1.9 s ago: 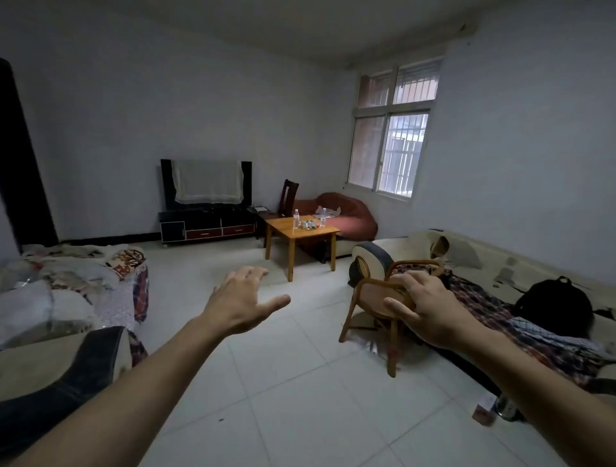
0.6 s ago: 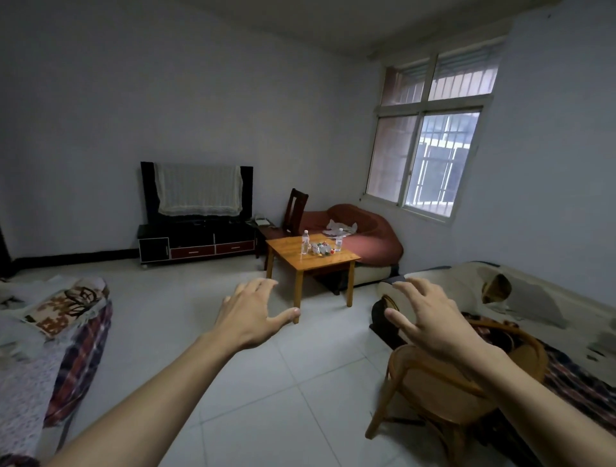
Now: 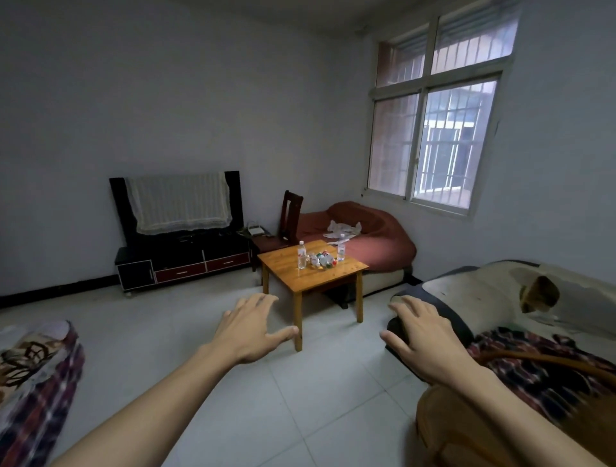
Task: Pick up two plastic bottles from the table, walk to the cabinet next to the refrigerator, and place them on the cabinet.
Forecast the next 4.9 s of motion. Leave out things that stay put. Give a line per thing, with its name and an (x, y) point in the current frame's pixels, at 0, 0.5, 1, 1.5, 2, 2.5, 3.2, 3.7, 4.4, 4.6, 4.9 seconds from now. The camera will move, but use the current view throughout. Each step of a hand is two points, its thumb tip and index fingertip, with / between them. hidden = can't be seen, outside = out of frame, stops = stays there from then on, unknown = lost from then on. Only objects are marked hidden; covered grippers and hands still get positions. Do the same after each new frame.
left hand: (297, 328)/(277, 296) (298, 266)/(285, 254) (307, 240)/(298, 233) (332, 227)/(325, 220) (337, 213)/(331, 213) (353, 213)/(348, 211) (349, 209)/(342, 210) (343, 212)/(335, 214) (341, 218)/(332, 222) (342, 225)/(334, 228) (342, 236)/(335, 240)
right hand: (381, 328)/(388, 301) (347, 261)/(354, 247) (344, 233)/(351, 226) (361, 221)/(366, 217) (360, 210)/(365, 206) (372, 208)/(377, 206) (362, 207)/(364, 205) (353, 208)/(353, 207) (348, 215)/(344, 215) (348, 219)/(345, 220) (347, 228)/(345, 229)

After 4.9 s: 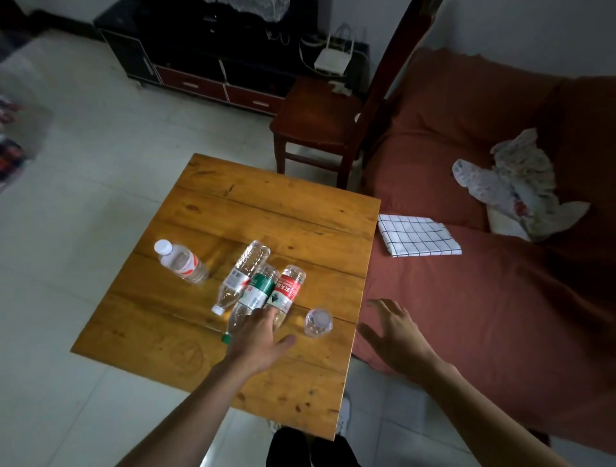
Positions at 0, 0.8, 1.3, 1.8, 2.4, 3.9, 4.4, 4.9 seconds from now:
red-capped plastic bottle with red label: (284, 295) (284, 295) (283, 302) (278, 290) (274, 319) (290, 321) (289, 315) (284, 245)
white-capped plastic bottle with pale blue label: (318, 323) (318, 323) (318, 323) (318, 323) (318, 323) (318, 321) (323, 313) (347, 245)
left hand: (298, 333)/(279, 313) (274, 351)/(274, 336) (277, 354)/(276, 336) (277, 311)/(278, 302) (279, 331)/(262, 280) (296, 331)/(288, 304) (301, 324)/(286, 303) (306, 268)/(282, 231)
right hand: (356, 321)/(366, 297) (336, 340)/(346, 312) (336, 340)/(346, 316) (337, 323)/(347, 300) (338, 326)/(348, 304) (312, 337)/(318, 306) (309, 319)/(328, 304) (331, 256)/(357, 235)

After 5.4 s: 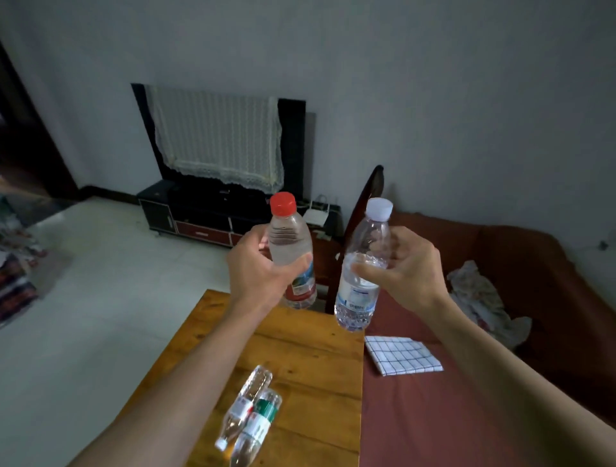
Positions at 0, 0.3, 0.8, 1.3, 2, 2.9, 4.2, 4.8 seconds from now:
red-capped plastic bottle with red label: (292, 253) (289, 258) (209, 326) outside hidden hidden hidden hidden
white-capped plastic bottle with pale blue label: (363, 268) (364, 261) (300, 293) outside hidden hidden hidden hidden
left hand: (311, 256)/(287, 235) (307, 260)/(283, 241) (235, 324)/(199, 305) outside unknown
right hand: (351, 267)/(372, 240) (354, 261)/(376, 230) (285, 302)/(297, 255) outside unknown

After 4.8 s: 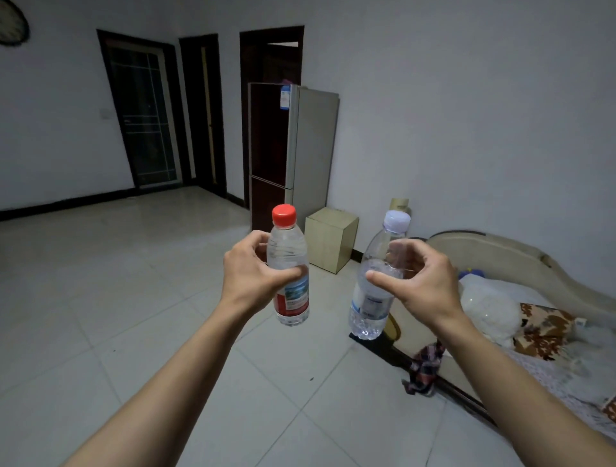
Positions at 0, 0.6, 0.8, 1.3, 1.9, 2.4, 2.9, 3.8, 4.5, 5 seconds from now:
red-capped plastic bottle with red label: (288, 267) (298, 219) (300, 204) (292, 182) (304, 179) (315, 167) (316, 160) (330, 159) (333, 166) (332, 173)
white-capped plastic bottle with pale blue label: (378, 277) (348, 219) (346, 205) (327, 181) (330, 173) (340, 167) (336, 157) (348, 159) (348, 166) (349, 171)
left hand: (305, 270)/(286, 245) (310, 215)/(301, 202) (312, 199)/(302, 188) (298, 176)/(291, 168) (310, 173)/(305, 167) (320, 162)/(316, 156) (319, 154)/(315, 151) (334, 154)/(331, 150) (336, 161)/(333, 157) (336, 168)/(333, 163)
right hand: (367, 276)/(386, 248) (340, 212)/(353, 200) (339, 200)/(350, 189) (319, 175)/(329, 167) (325, 167)/(334, 161) (336, 161)/(342, 156) (331, 153)/(338, 148) (344, 155)/(350, 151) (345, 161)/(350, 158) (346, 166)/(350, 163)

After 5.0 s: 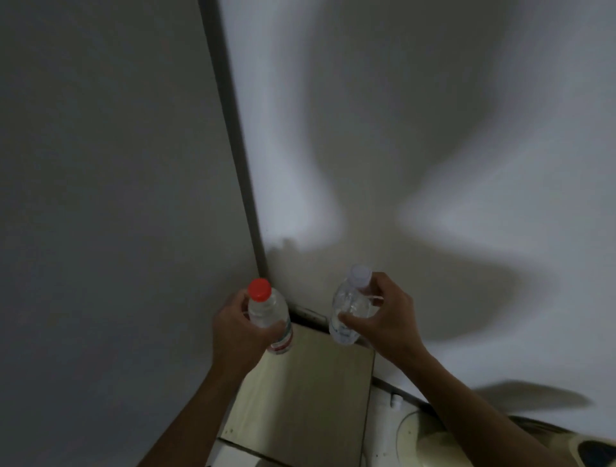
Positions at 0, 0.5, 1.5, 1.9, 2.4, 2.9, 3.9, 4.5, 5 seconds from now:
red-capped plastic bottle with red label: (269, 316) (263, 331) (277, 329) (279, 331) (284, 329) (284, 329) (284, 329) hidden hidden
white-capped plastic bottle with pale blue label: (350, 307) (333, 327) (328, 339) (325, 333) (312, 330) (312, 330) (312, 330) hidden hidden
left hand: (284, 326)/(265, 297) (277, 338)/(260, 312) (290, 335)/(278, 315) (292, 336)/(278, 315) (286, 337)/(276, 317) (286, 336)/(276, 312) (300, 255)/(288, 235) (457, 296)/(440, 271) outside
right hand: (338, 315)/(356, 283) (319, 334)/(334, 307) (316, 346)/(330, 322) (313, 342)/(325, 316) (305, 337)/(313, 317) (307, 334)/(316, 313) (331, 250)/(343, 230) (544, 330)/(557, 301) outside

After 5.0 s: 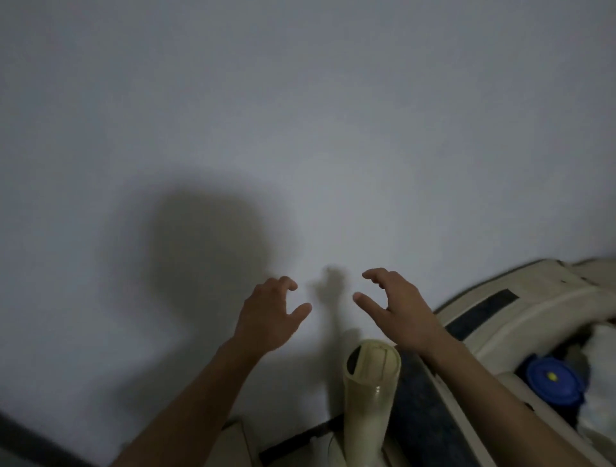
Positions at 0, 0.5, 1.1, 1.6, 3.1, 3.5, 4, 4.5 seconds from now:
left hand: (310, 302)/(297, 287) (444, 310)/(429, 290) outside unknown
right hand: (356, 294)/(362, 273) (526, 352)/(550, 335) unknown

